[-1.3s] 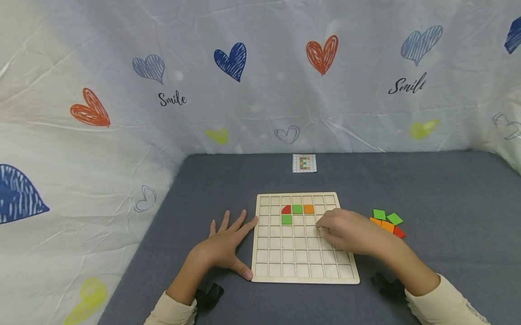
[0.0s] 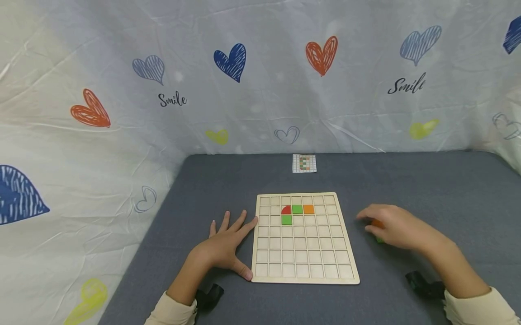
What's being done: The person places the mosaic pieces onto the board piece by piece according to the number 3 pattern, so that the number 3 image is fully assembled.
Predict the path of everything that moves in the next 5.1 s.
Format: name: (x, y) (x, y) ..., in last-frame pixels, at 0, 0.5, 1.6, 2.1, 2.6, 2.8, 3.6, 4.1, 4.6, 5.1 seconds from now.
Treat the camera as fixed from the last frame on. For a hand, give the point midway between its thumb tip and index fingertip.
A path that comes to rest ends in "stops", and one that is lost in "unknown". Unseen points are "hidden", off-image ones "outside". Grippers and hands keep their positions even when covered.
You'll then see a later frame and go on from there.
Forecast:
orange square tile: (377, 223) (377, 223) (377, 222) (377, 223) (377, 222) (377, 222) (370, 223) (357, 228) (341, 229) (327, 231)
right hand: (359, 224) (368, 221) (373, 224) (369, 224) (369, 225) (368, 225) (363, 225) (350, 230) (336, 232) (324, 233)

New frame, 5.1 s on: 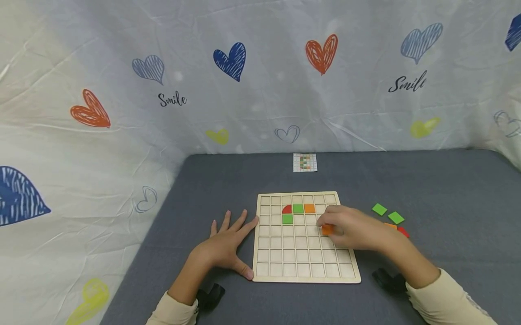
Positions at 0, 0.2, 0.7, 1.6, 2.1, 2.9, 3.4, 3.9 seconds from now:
orange square tile: (328, 230) (323, 229) (310, 228) (296, 230) (290, 231) stops
right hand: (324, 232) (319, 231) (306, 232) (294, 234) (289, 234) (288, 238) (303, 239) (345, 223)

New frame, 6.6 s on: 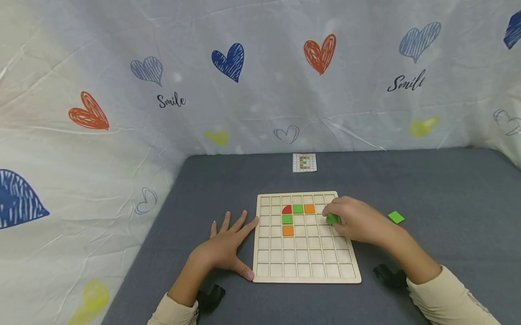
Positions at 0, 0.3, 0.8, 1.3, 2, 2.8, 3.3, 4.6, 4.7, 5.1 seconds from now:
green square tile: (332, 218) (325, 219) (312, 224) (302, 230) stops
green square tile: (396, 217) (396, 217) (396, 217) (396, 217) (396, 217) (396, 217) hidden (385, 215) (383, 215) (368, 220)
right hand: (329, 221) (323, 222) (309, 227) (300, 233) (302, 239) (328, 245) (359, 226) (380, 219) (378, 219) (362, 221)

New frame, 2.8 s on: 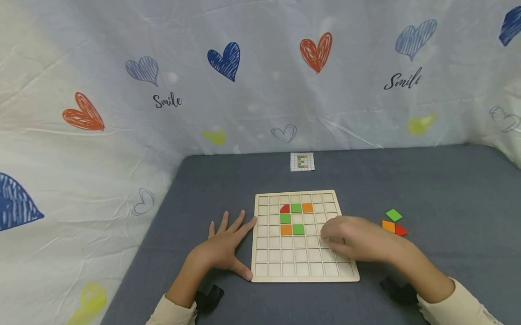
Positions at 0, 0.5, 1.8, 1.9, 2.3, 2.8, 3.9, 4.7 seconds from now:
green square tile: (394, 215) hidden (382, 213) (381, 213) (366, 218) (351, 228) (308, 243) (285, 248)
right hand: (326, 244) (357, 224) (378, 218) (376, 217) (360, 220) (346, 232) (308, 245) (285, 249)

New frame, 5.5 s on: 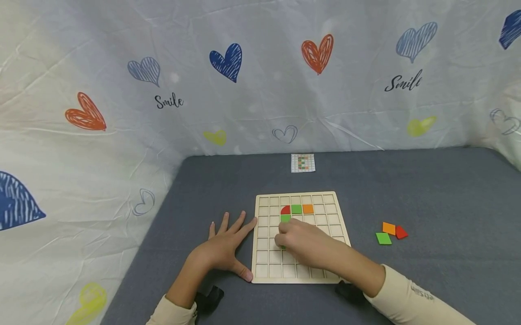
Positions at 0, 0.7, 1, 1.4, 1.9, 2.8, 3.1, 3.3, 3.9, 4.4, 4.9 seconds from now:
red quarter-circle tile: (401, 233) (401, 233) (401, 233) (401, 233) (401, 232) (401, 230) (403, 228) (402, 227) (367, 235) (333, 247) (307, 257)
right hand: (282, 249) (298, 267) (300, 270) (310, 273) (352, 247) (397, 235) (399, 233) (397, 232) (362, 238) (332, 252) (308, 259)

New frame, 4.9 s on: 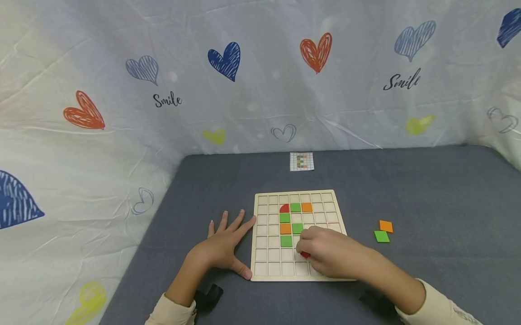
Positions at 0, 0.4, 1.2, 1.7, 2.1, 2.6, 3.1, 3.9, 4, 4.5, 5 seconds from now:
red quarter-circle tile: (305, 255) (291, 257) (287, 256) stops
right hand: (307, 257) (294, 260) (288, 259) (287, 260) (286, 260) (287, 259) (290, 279) (316, 274) (327, 273) (368, 245) (376, 236)

